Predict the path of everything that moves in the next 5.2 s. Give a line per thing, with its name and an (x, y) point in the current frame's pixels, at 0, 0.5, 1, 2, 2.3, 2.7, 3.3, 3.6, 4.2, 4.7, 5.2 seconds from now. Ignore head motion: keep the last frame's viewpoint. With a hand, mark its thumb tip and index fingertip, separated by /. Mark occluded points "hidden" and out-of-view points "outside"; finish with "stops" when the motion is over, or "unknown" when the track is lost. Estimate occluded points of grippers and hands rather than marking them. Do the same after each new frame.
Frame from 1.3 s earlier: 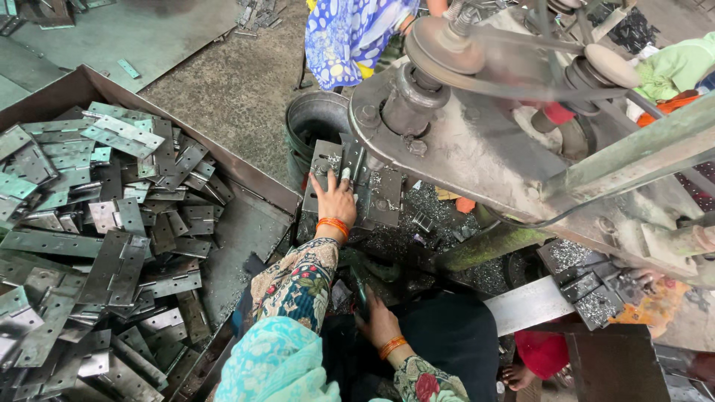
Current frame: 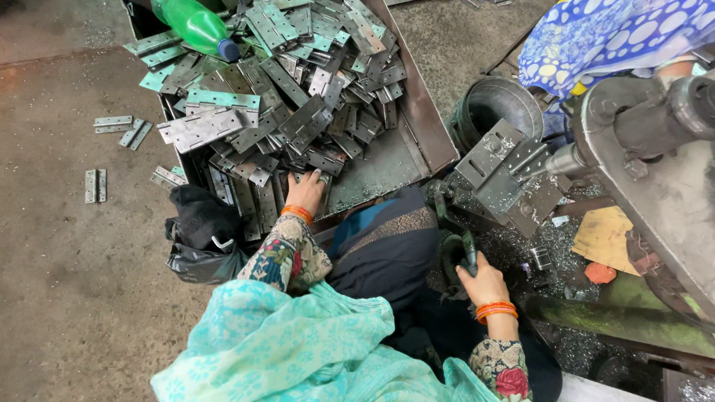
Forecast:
steel butt hinge: hidden (317, 165) (375, 160) (507, 187) (506, 180) (508, 185) (520, 179) (518, 184) (521, 176) stops
dark green drill press lever: (469, 252) (464, 255) (462, 260) (472, 251) (466, 253) (469, 256) (454, 269) (457, 268) (462, 266) (448, 275) (459, 267)
left hand: (316, 191)/(320, 185) (317, 188)/(325, 187) (365, 171)/(381, 164) (476, 223)/(486, 219) (469, 209)/(480, 201) (465, 213)/(481, 211) (474, 200)/(495, 201) (484, 203)/(491, 195) (493, 194)/(493, 189) (497, 200)/(498, 191) (500, 194)/(500, 190)
right hand: (458, 268)/(476, 252) (453, 273)/(474, 255) (451, 276)/(473, 257) (454, 270)/(476, 257) (453, 270)/(477, 254) (453, 273)/(480, 256) (441, 284)/(470, 267) (446, 282)/(473, 263) (447, 279)/(471, 265) (436, 286)/(462, 275) (447, 282)/(471, 267)

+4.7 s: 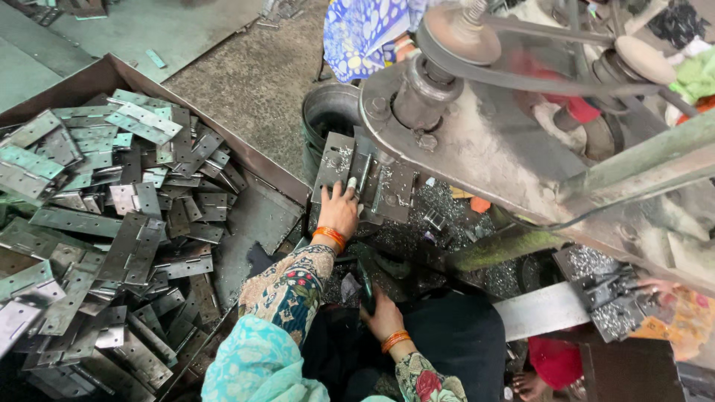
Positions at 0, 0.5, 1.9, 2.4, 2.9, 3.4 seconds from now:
steel butt hinge: (364, 176) (364, 171) (366, 164) (357, 167) (348, 208) (356, 198)
dark green drill press lever: (365, 289) (366, 280) (368, 282) (363, 269) (359, 264) (364, 259)
left hand: (357, 204)/(354, 195) (357, 196)/(356, 192) (362, 189)/(358, 179) (351, 193)/(348, 183) (339, 237)/(335, 225) (348, 230)/(348, 216)
right hand: (361, 307)/(376, 280) (363, 301)/(375, 272) (363, 305)/(376, 274) (362, 294)/(373, 272) (359, 287)/(370, 264) (359, 283)/(372, 261)

